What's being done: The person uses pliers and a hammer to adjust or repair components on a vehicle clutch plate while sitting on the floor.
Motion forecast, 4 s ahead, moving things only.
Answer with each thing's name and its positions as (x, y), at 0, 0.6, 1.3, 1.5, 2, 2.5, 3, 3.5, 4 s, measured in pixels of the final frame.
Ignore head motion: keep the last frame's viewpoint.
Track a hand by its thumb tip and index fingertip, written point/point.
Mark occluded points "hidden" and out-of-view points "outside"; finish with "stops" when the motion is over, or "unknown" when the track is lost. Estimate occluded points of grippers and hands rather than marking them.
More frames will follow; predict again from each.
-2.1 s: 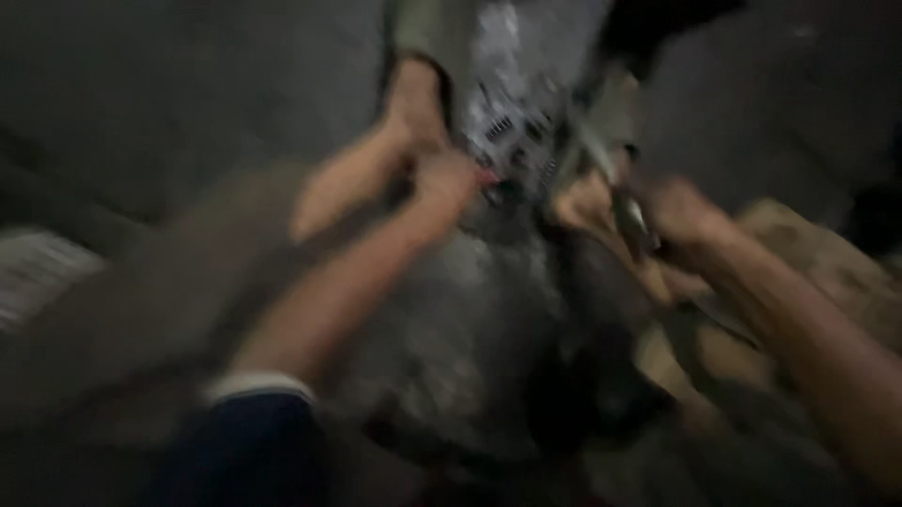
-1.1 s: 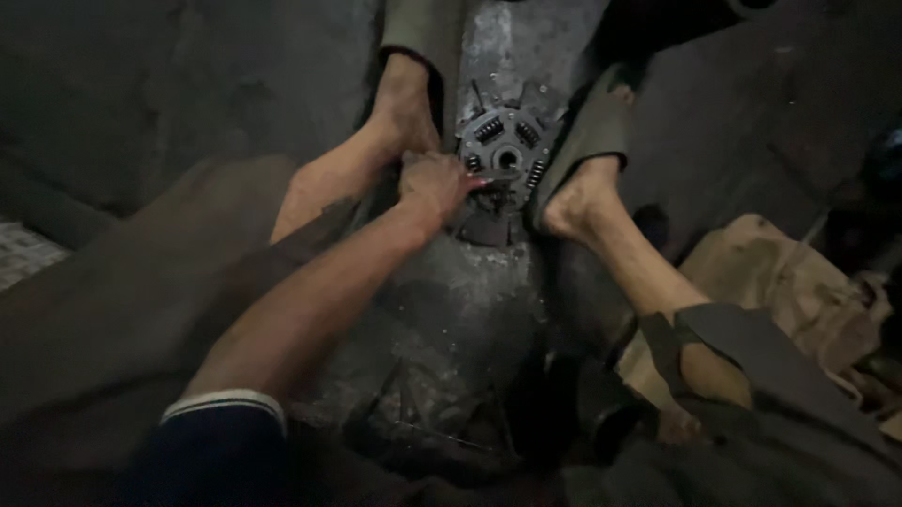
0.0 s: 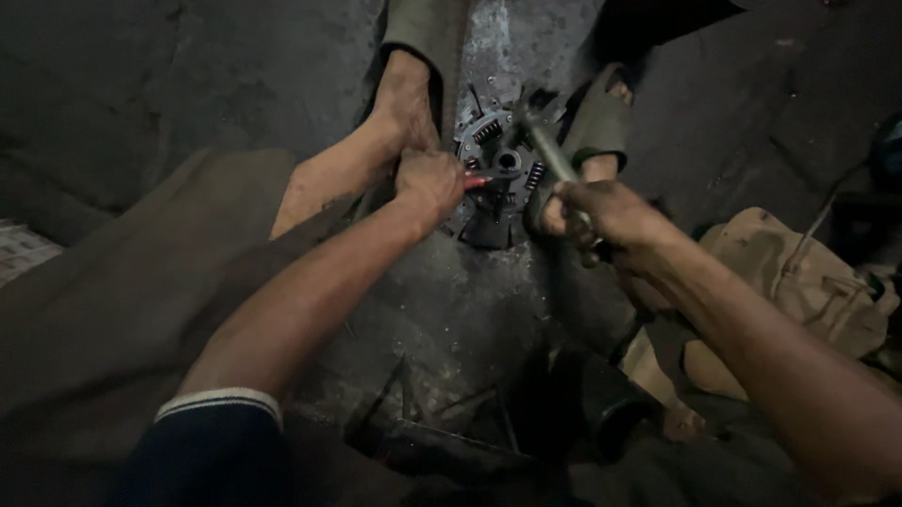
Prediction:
steel claw hammer: (550, 152) (689, 98) (703, 93) (658, 110) (629, 146) (667, 106) (751, 233) (692, 375) (608, 358)
red-handled pliers: (478, 180) (485, 163) (471, 185) (472, 182) (470, 184) (473, 187) (453, 223) (449, 203) (469, 201)
steel punch rod: (510, 180) (514, 168) (502, 191) (500, 187) (497, 190) (495, 206) (493, 223) (496, 195) (508, 193)
left hand: (478, 182)/(446, 182) (480, 172)/(449, 172) (465, 185)/(436, 177) (464, 182)/(442, 182) (472, 184)/(443, 181) (476, 195)/(445, 191) (439, 227)/(426, 226) (431, 223)/(423, 221) (443, 201)/(437, 191)
right hand: (560, 187)/(565, 219) (579, 168)/(578, 198) (668, 171)/(660, 207) (679, 176)/(670, 210) (641, 193)/(637, 226) (586, 178)/(581, 207) (769, 315)/(719, 337) (685, 409)/(655, 417) (596, 384)/(591, 393)

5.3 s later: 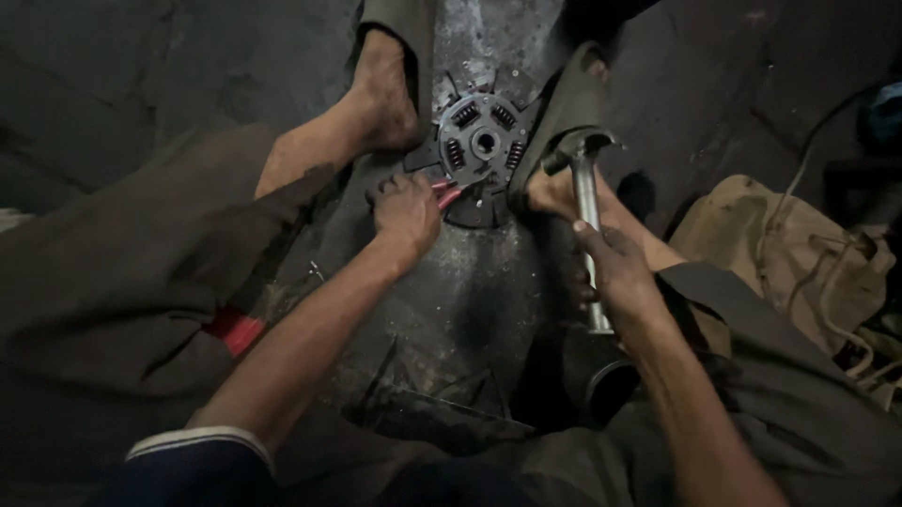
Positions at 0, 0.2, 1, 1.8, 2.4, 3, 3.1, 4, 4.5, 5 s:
steel claw hammer: (586, 208) (566, 234) (614, 166) (694, 202) (563, 224) (493, 252) (504, 237) (489, 249) (496, 261) (510, 264)
red-handled pliers: (448, 193) (452, 197) (446, 200) (450, 195) (441, 208) (385, 277) (246, 337) outside outside (259, 290)
steel punch rod: (483, 177) (486, 179) (487, 181) (490, 183) (480, 188) (424, 124) (347, 93) (310, 79) (318, 79) (373, 142)
left hand: (442, 196)/(412, 184) (434, 199)/(418, 183) (435, 202)/(416, 188) (457, 206)/(419, 189) (443, 210)/(407, 197) (338, 254)/(335, 246) (294, 261)/(294, 251) (290, 255)/(286, 246) (303, 254)/(298, 263) (328, 278)/(327, 268)
right hand: (579, 224)/(576, 247) (558, 244)/(561, 266) (605, 210)/(600, 238) (558, 247)/(555, 262) (561, 241)/(552, 263) (536, 283)/(517, 261) (537, 272)/(535, 249) (534, 277)/(530, 256) (564, 272)/(545, 248) (524, 297)/(525, 288)

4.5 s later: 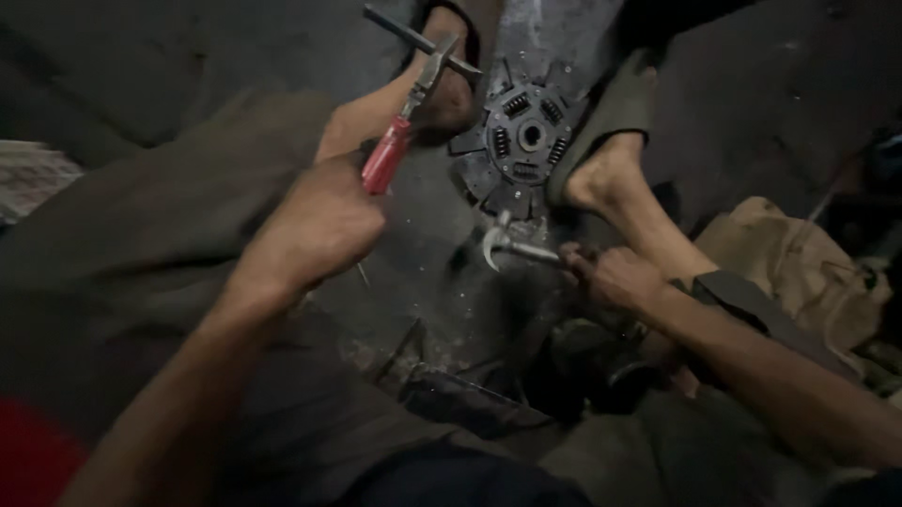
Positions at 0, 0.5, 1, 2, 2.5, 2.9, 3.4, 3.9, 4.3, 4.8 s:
steel claw hammer: (530, 252) (548, 255) (574, 295) (560, 270) (552, 260) (562, 265) (564, 270) (565, 266) stops
red-handled pliers: (393, 142) (421, 186) (486, 209) (472, 193) (466, 198) (467, 216) (460, 211) stops
steel punch rod: (420, 41) (450, 113) (527, 217) (511, 218) (506, 227) (496, 236) (493, 235) (513, 210) (508, 157) (497, 171)
left hand: (376, 210)/(367, 219) (389, 240)/(386, 231) (479, 211)/(465, 186) (462, 188)/(464, 176) (467, 203)/(463, 182) (437, 223)/(459, 202) (479, 270)/(491, 255) (504, 222)/(514, 215) (519, 160)/(512, 149) (509, 179)/(502, 170)
right hand: (597, 270)/(580, 245) (559, 289)/(558, 281) (564, 311)/(560, 317) (551, 286)/(547, 302) (541, 265)/(537, 280) (552, 270)/(549, 286) (547, 277)/(552, 293) (545, 278)/(551, 288) stops

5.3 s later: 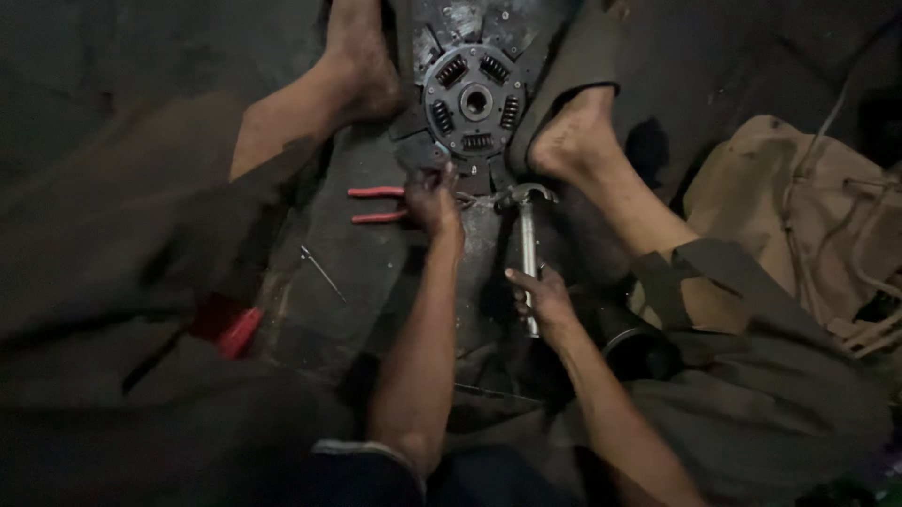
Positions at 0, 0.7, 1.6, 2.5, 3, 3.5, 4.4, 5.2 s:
steel claw hammer: (528, 245) (500, 261) (513, 302) (530, 274) hidden hidden outside outside
red-handled pliers: (399, 203) (399, 203) (399, 203) (399, 203) (399, 203) (431, 261) outside outside
steel punch rod: (440, 173) (399, 173) (394, 167) hidden hidden hidden (412, 471) outside
clutch plate with springs: (475, 101) (475, 101) (463, 99) (458, 136) stops
left hand: (451, 168)/(441, 168) (406, 166)/(413, 173) (406, 169)/(393, 169) (435, 227)/(423, 215) (395, 264)/(378, 250) (327, 244)/(318, 224) outside/(438, 486) outside
right hand: (509, 274)/(522, 274) (501, 270)/(500, 284) (512, 309)/(507, 322) (511, 294)/(518, 297) (409, 227)/(427, 217) (253, 175)/(277, 157) outside outside

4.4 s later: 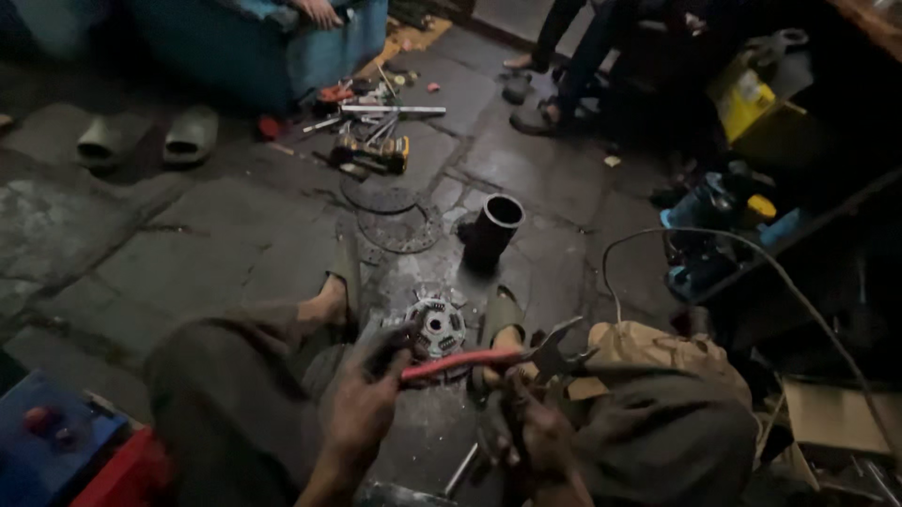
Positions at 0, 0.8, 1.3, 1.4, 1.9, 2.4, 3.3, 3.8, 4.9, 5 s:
steel claw hammer: (464, 466) (464, 466) (464, 466) (464, 466) (464, 466) (464, 466) (464, 466) (464, 466) (481, 463) (485, 475)
red-handled pliers: (493, 366) (524, 460) outside outside (513, 501) outside (481, 467) (473, 474) (393, 365) (387, 358)
steel punch rod: (402, 338) (445, 425) (445, 470) (444, 460) (483, 489) (468, 494) (432, 441) (529, 456) (436, 342) (422, 332)
left hand: (404, 350)/(409, 326) (427, 438)/(441, 420) (431, 494)/(444, 488) (426, 488)/(433, 479) (461, 506)/outside outside (415, 451)/(428, 455) outside/(455, 500) (388, 371)/(386, 360) (379, 366)/(377, 353)
right hand: (514, 371)/(487, 386) (542, 461)/(523, 482) outside outside outside/(497, 464) outside/(497, 496) (486, 452)/(474, 413) (462, 419)/(452, 431) (457, 480)/(474, 487) (471, 481)/(494, 494)

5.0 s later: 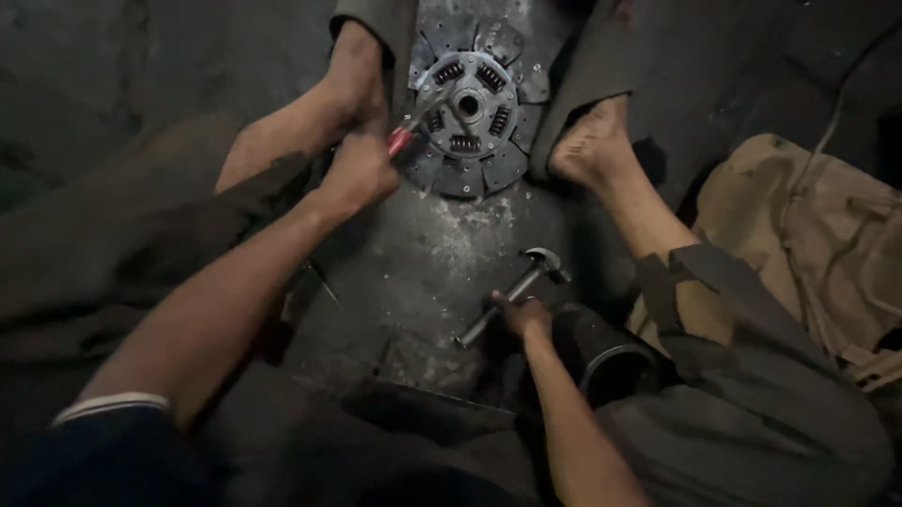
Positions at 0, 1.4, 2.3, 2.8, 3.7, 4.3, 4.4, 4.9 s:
steel claw hammer: (510, 294) (559, 305) (548, 224) (555, 232) (527, 241) (490, 220) (491, 211) (571, 110)
red-handled pliers: (403, 138) (437, 163) (406, 242) (415, 239) (436, 147) (436, 148) stops
steel punch rod: (459, 115) (458, 158) (468, 223) (480, 219) (473, 159) (466, 159) (464, 161) (460, 163)
left hand: (385, 165)/(383, 142) (427, 193)/(410, 157) (401, 284)/(400, 279) (411, 277)/(412, 279) (412, 174)/(421, 134) (410, 162)/(420, 134) (411, 159)/(420, 136) (429, 155)/(418, 141)
right hand: (493, 296)/(515, 305) (567, 313)/(544, 290) (504, 242)/(530, 232) (512, 238)/(542, 234) (516, 249)/(513, 245) (499, 227)/(500, 248) (500, 211)/(499, 234) (508, 122)/(520, 145)

